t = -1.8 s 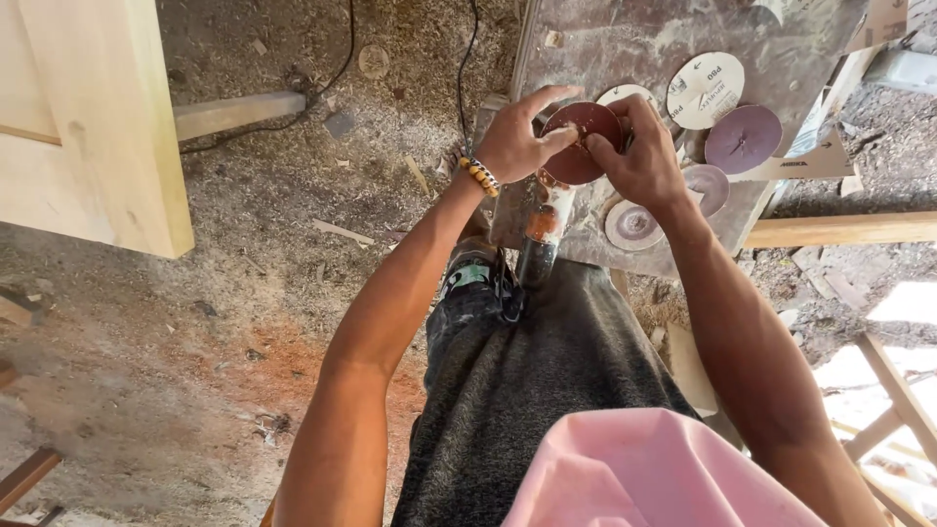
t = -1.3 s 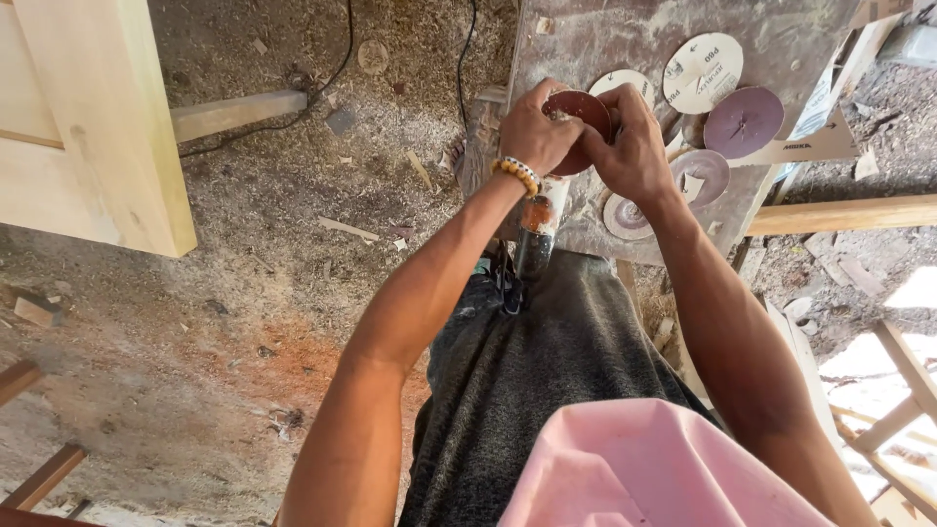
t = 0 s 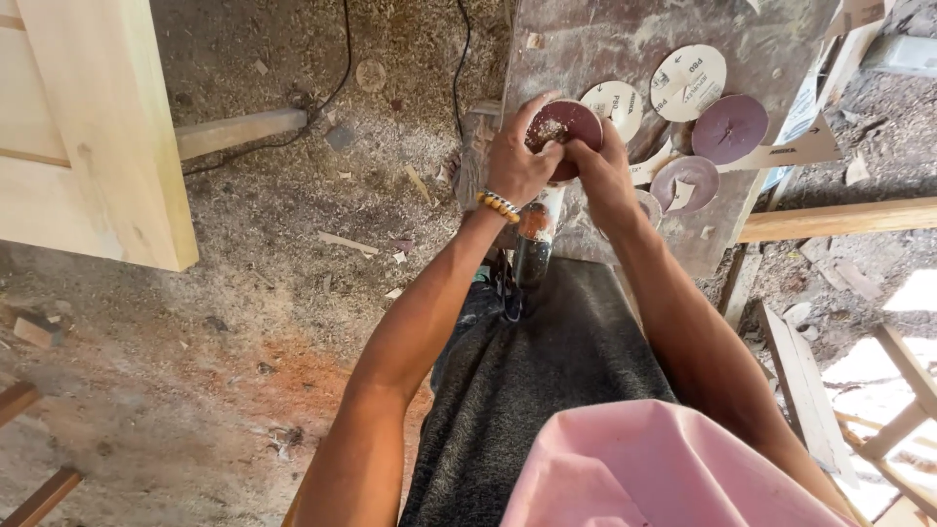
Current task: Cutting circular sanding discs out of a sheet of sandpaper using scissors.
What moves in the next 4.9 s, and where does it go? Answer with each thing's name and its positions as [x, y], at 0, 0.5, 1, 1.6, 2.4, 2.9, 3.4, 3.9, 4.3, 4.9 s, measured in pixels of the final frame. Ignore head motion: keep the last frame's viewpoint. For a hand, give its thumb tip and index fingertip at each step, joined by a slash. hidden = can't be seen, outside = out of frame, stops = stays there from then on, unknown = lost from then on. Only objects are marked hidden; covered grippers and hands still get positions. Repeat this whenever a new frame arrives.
worn tan-rimmed grinding disc: [644, 211] [644, 211] [644, 211] [644, 211] [585, 157] [581, 139] [578, 142] [576, 142] [577, 147] [572, 149]
left hand: [559, 142]/[559, 87] [560, 143]/[557, 89] [559, 141]/[553, 87] [561, 135]/[559, 94] [562, 127]/[557, 97] [556, 117]/[561, 99] [576, 140]/[567, 91] [568, 147]/[563, 93] stops
right hand: [573, 143]/[579, 123] [588, 139]/[604, 101] [574, 137]/[603, 105] [601, 145]/[626, 123] [611, 148]/[623, 153] [601, 128]/[628, 113] [594, 134]/[616, 119] [581, 143]/[603, 115] [576, 158]/[592, 134] [611, 148]/[624, 127]

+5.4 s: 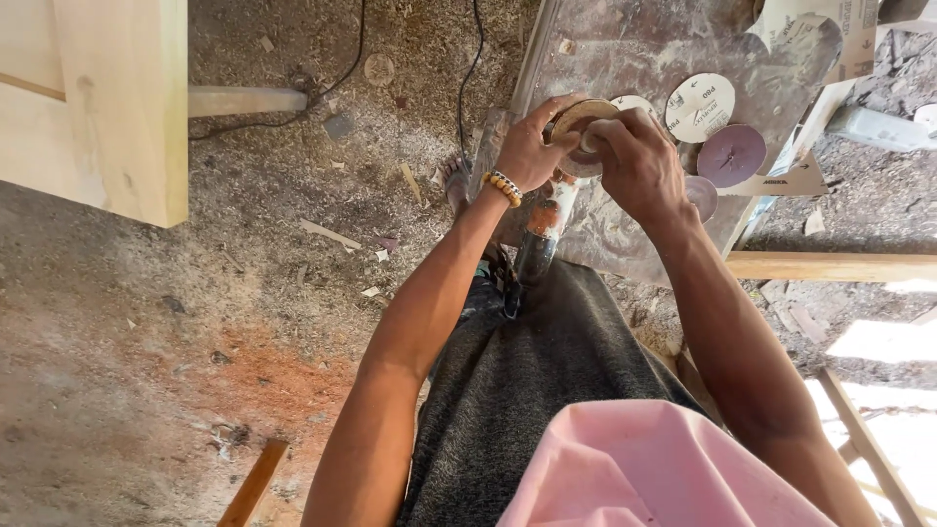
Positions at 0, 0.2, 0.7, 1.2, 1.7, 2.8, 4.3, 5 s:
angle grinder: [545, 218] [542, 218] [533, 224] [523, 234] [513, 206] [525, 173] [541, 169] [537, 167]
worn tan-rimmed grinding disc: [586, 138] [583, 137] [568, 142] [554, 167] [569, 159] [565, 158] [604, 174] [597, 164]
small metal lock nut: [590, 142] [584, 139] [571, 144] hidden hidden hidden hidden hidden
left hand: [582, 141]/[579, 97] [577, 131]/[577, 95] [560, 134]/[564, 97] [555, 216]/[549, 161] [553, 179]/[525, 135] [553, 178]/[523, 130] [566, 179]/[534, 128] [567, 179]/[534, 125]
right hand: [591, 141]/[591, 136] [591, 149]/[589, 134] [585, 139]/[579, 144] [573, 160]/[535, 160] [571, 156]/[573, 136] [575, 165]/[579, 124] [597, 188]/[591, 184] [602, 161]/[599, 147]

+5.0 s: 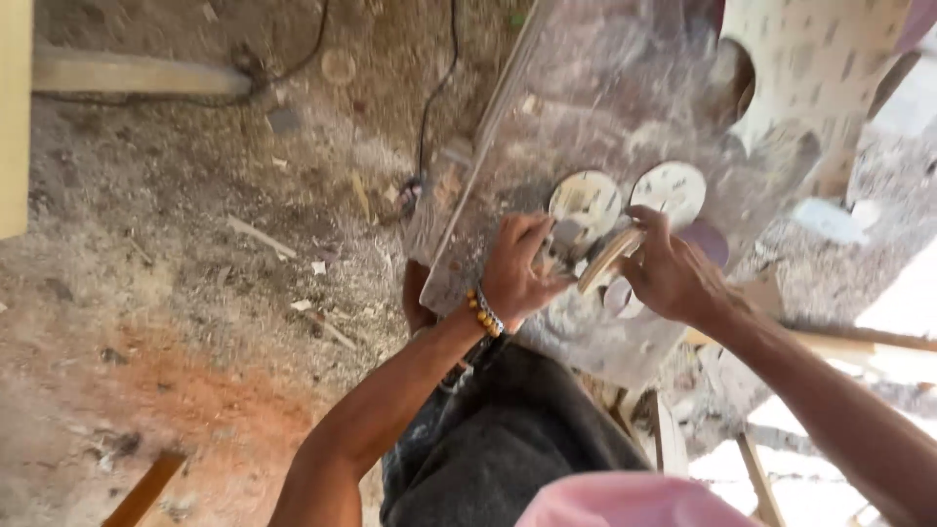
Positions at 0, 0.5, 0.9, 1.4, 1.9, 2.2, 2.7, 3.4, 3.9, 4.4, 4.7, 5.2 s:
angle grinder: [553, 258] [557, 254] [565, 255] [563, 255] [564, 255] [573, 260] [574, 215] [558, 225] [507, 315] [516, 314] [524, 315] [537, 313]
worn tan-rimmed grinding disc: [611, 259] [617, 250] [629, 266] [618, 266] [630, 278] [637, 284] [656, 249] [641, 261] [580, 238] [581, 220] [585, 205] [577, 186]
small metal lock nut: hidden hidden hidden hidden hidden hidden hidden hidden [567, 253] [572, 252] [580, 243] [586, 237]
left hand: [582, 276]/[557, 213] [585, 276]/[555, 215] [584, 278]/[551, 213] [583, 282]/[564, 214] [574, 287]/[558, 221] [578, 277]/[570, 210] [577, 263]/[559, 191] [569, 269]/[546, 192] [548, 277]/[533, 216] [530, 270]/[508, 221] [533, 253]/[524, 223] [568, 238]/[557, 199]
right hand: [616, 257]/[612, 238] [614, 252]/[619, 235] [614, 269]/[616, 253] [620, 262]/[620, 239] [651, 265]/[649, 229] [623, 288]/[625, 263] [640, 255]/[644, 231] [606, 267]/[604, 249] [571, 260]/[597, 216] [567, 277]/[592, 222] [568, 261]/[605, 220] [574, 255]/[610, 215]

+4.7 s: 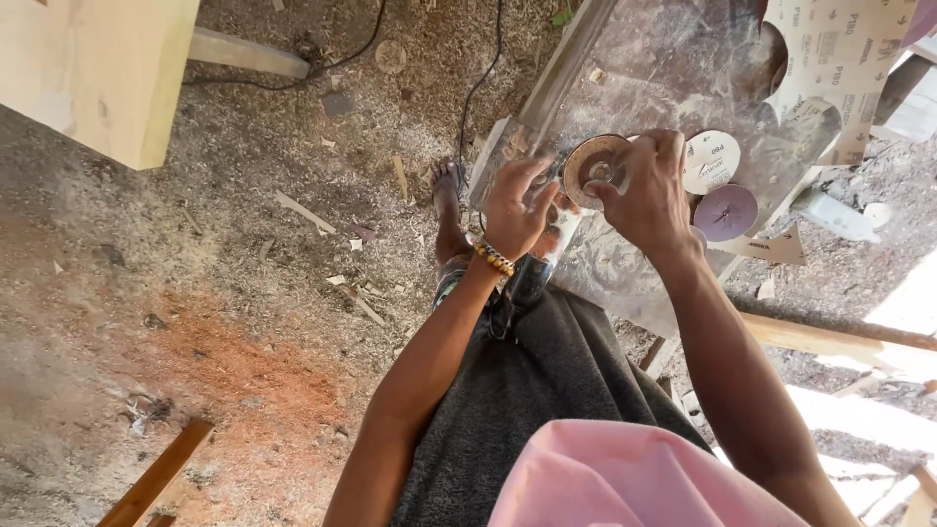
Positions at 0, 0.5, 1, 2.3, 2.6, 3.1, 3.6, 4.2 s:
angle grinder: [546, 242] [558, 242] [565, 238] [544, 243] [535, 241] [530, 244] [568, 204] [562, 205]
dark red sanding disc: hidden hidden [607, 134] [585, 168] [576, 166] [578, 172] [621, 193] [619, 191]
worn tan-rimmed grinding disc: [599, 171] [592, 155] [596, 156] [715, 88] stops
left hand: [558, 183]/[551, 157] [588, 172]/[581, 134] [592, 162]/[576, 138] [569, 164]/[563, 128] [524, 161]/[527, 134] [575, 217]/[563, 169] [597, 212]/[570, 163] [594, 214]/[564, 164]
right hand: [588, 189]/[621, 152] [593, 184]/[626, 143] [611, 183]/[643, 160] [594, 181]/[591, 168] [599, 182]/[588, 162] [602, 175]/[583, 167] [620, 189]/[598, 217] [617, 198]/[607, 212]

